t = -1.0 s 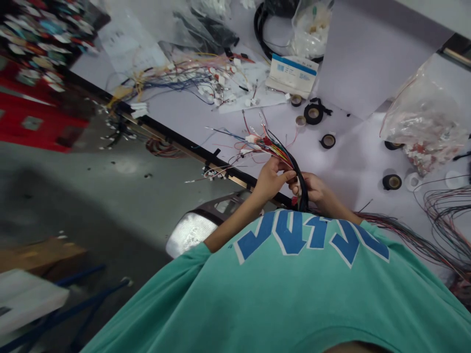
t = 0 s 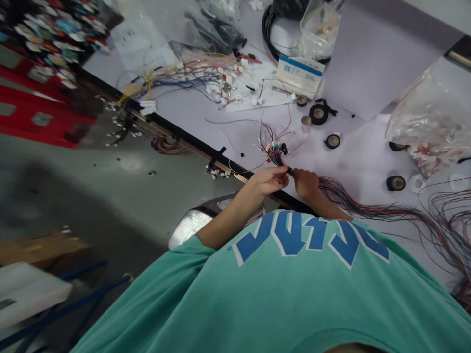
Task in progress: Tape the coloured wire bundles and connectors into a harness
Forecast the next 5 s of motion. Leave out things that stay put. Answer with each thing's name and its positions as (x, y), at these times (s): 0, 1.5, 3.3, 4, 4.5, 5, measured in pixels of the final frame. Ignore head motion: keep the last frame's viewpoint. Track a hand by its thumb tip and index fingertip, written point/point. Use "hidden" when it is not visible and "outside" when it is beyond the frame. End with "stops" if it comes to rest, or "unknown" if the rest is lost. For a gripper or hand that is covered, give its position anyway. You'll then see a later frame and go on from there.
long multicoloured wire bundle: (353, 207) (336, 179) (332, 182) (336, 187) (332, 181) (317, 175)
right hand: (292, 174)/(294, 176) (292, 178)/(292, 182) (298, 175)/(299, 176) (286, 179)/(288, 179) (287, 164)/(293, 149) (337, 198)/(340, 190)

